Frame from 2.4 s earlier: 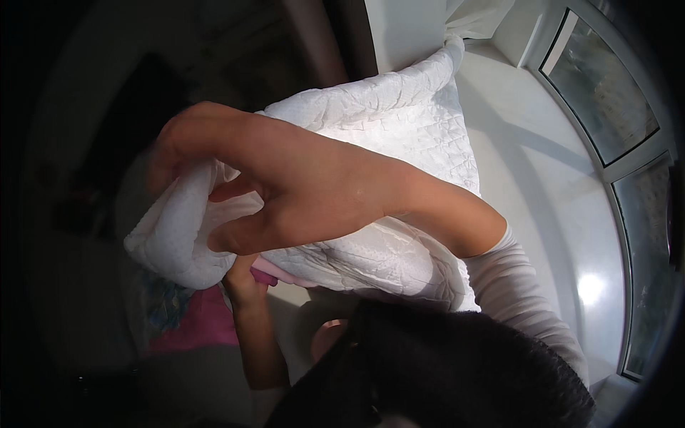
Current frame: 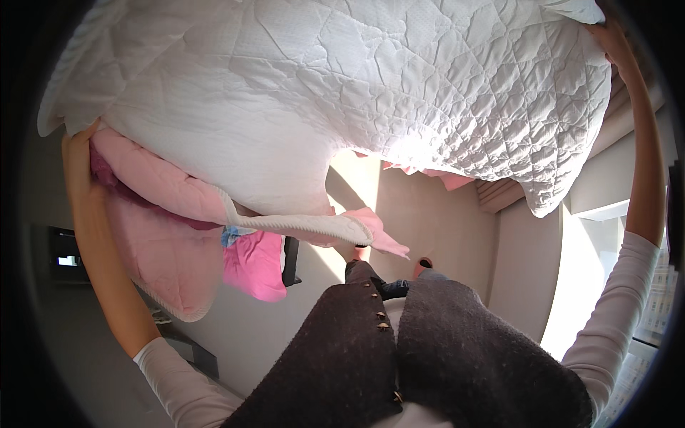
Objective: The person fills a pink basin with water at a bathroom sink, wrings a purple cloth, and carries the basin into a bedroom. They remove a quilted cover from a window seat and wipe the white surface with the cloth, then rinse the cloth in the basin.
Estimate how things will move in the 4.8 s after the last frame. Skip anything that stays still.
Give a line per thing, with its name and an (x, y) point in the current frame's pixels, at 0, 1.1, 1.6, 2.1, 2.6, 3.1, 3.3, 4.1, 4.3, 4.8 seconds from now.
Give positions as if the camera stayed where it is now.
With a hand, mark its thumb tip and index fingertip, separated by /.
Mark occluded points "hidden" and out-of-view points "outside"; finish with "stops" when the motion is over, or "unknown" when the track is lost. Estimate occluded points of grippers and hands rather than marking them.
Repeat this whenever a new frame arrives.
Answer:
white and pink quilted cover: (310, 107) (408, 187) (408, 187) hidden hidden hidden hidden hidden hidden hidden
purple cloth: (123, 187) (343, 174) (600, 378) outside outside outside outside outside outside outside
left hand: (95, 116)/(97, 105) (336, 47)/(328, 75) (578, 399)/(581, 392) (583, 388)/(582, 387) (584, 398)/(582, 396) outside outside outside outside outside
right hand: (575, 25)/(578, 18) (470, 180)/(456, 179) (600, 378)/(605, 361) outside outside outside outside outside outside outside

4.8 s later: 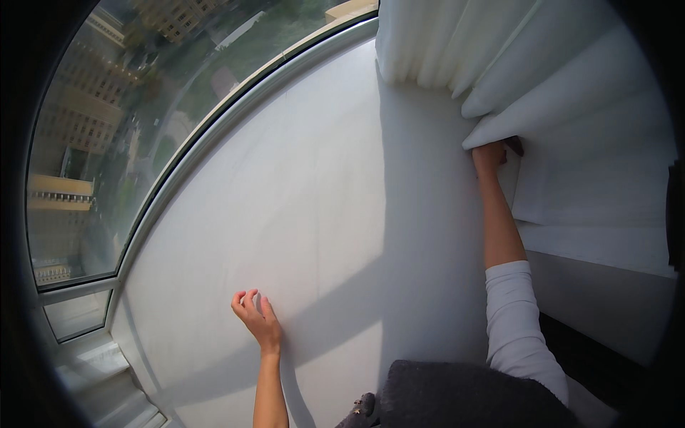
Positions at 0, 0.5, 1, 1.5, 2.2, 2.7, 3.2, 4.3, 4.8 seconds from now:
purple cloth: (513, 146) (326, 285) (496, 260) (460, 251) (479, 209) (387, 239) (420, 192) (289, 416) outside
left hand: (263, 301)/(257, 294) (261, 287)/(252, 282) (259, 286)/(249, 281) (257, 286)/(247, 281) (255, 287)/(245, 282) (256, 287)/(247, 282) (249, 374)/(250, 371) outside outside
right hand: (478, 133)/(483, 129) (353, 277)/(328, 268) (500, 258)/(491, 251) (477, 216)/(479, 194) (480, 214)/(485, 199) (402, 236)/(394, 219) (416, 203)/(417, 193) (303, 419)/(288, 419) outside

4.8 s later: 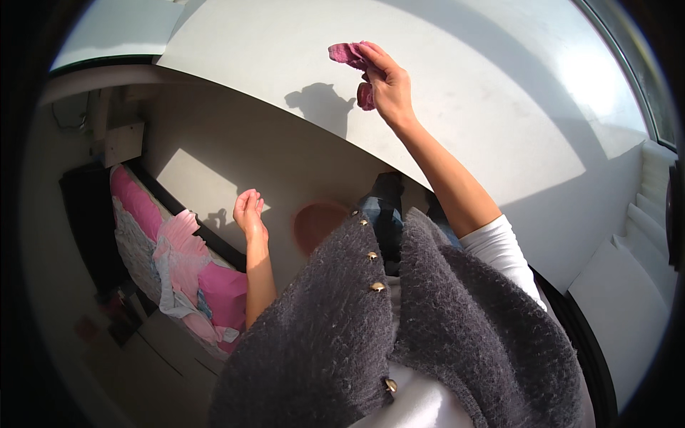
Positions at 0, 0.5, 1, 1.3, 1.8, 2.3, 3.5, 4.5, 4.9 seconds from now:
purple cloth: (354, 66) (550, 151) (516, 95) (612, 176) (606, 205) (616, 206) (615, 225) (640, 117) (588, 36)
white sheer curtain: (653, 203) (653, 203) (653, 203) (653, 203) (653, 203) hidden (634, 281) (664, 158) (664, 158)
left hand: (252, 193)/(252, 190) (244, 195)/(244, 192) (420, 52)/(420, 53) (548, 95)/(546, 93) (634, 117)/(632, 107) unknown
right hand: (371, 68)/(360, 48) (545, 157)/(553, 146) (528, 109)/(518, 86) (617, 192)/(621, 181) (593, 206)/(604, 201) (603, 205)/(615, 201) (610, 221)/(616, 233) (635, 113)/(639, 114) (595, 44)/(594, 39)

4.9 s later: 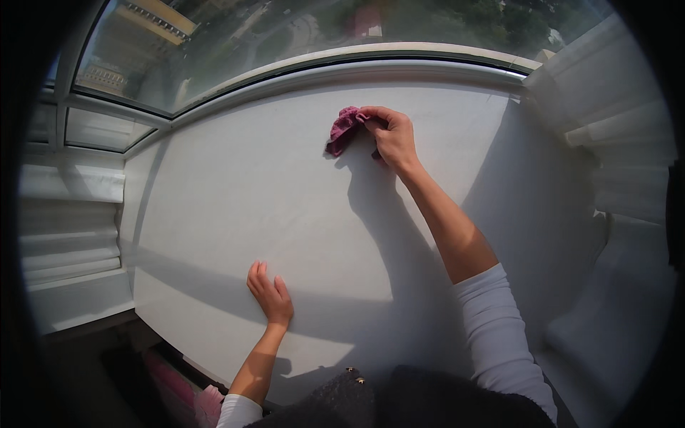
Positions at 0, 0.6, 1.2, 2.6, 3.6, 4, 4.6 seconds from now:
purple cloth: (347, 128) (346, 83) (348, 112) (542, 205) (169, 192) (212, 137) (157, 275)
left hand: (278, 279)/(266, 264) (285, 279)/(269, 262) (291, 273)/(273, 259) (200, 291)/(192, 281) (208, 292)/(196, 280) (213, 288)/(200, 277) (217, 294)/(203, 279)
right hand: (367, 124)/(362, 113) (340, 106)/(333, 95) (367, 114)/(366, 96) (530, 188)/(541, 178) (178, 196)/(171, 193) (196, 123)/(211, 114) (158, 268)/(156, 268)

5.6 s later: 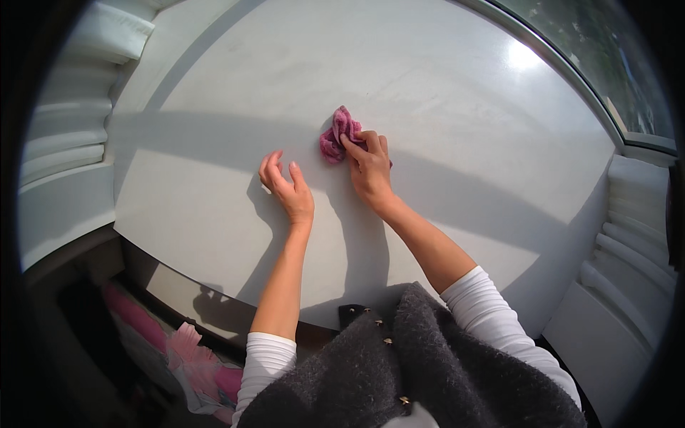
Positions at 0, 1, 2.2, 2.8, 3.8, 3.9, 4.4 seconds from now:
purple cloth: (340, 136) (206, 205) (209, 249) (153, 253) (118, 213) (140, 129) outside
left hand: (294, 164)/(279, 151) (304, 374)/(306, 371) (225, 345)/(230, 341) (171, 303)/(175, 299) (106, 241)/(107, 237) (116, 200)/(116, 193) (149, 129)/(141, 119)
right hand: (352, 154)/(343, 139) (229, 213)/(221, 209) (224, 273)/(207, 260) (157, 254)/(146, 235) (119, 209)/(117, 206) (142, 130)/(143, 127) outside

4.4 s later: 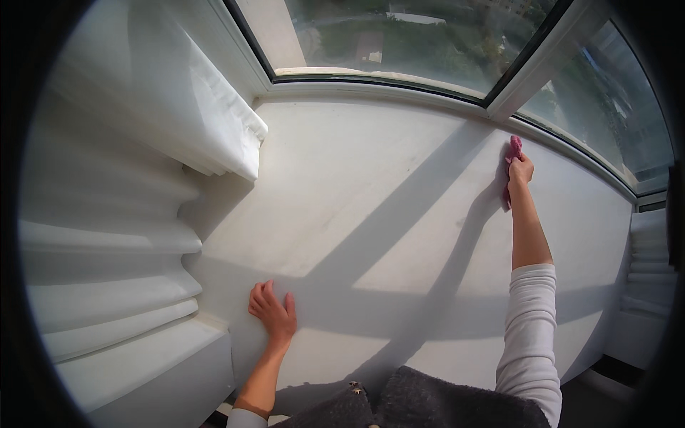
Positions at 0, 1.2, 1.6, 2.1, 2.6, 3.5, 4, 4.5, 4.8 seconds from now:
purple cloth: (514, 158) (351, 101) (302, 95) (282, 214) (292, 139) (452, 129) (334, 208) (305, 105) (236, 177)
left hand: (291, 295)/(273, 282) (268, 303)/(254, 288) (271, 305)/(257, 289) (269, 303)/(255, 288) (270, 301)/(256, 287) (243, 308)/(233, 298) (241, 310)/(230, 300) (247, 312)/(235, 301) (250, 271)/(248, 260)
right hand: (515, 156)/(516, 149) (360, 116)/(354, 105) (310, 87)/(299, 80) (285, 204)/(270, 202) (309, 146)/(294, 140) (456, 143)/(452, 130) (352, 199)/(343, 185) (310, 123)/(309, 115) (251, 186)/(241, 173)

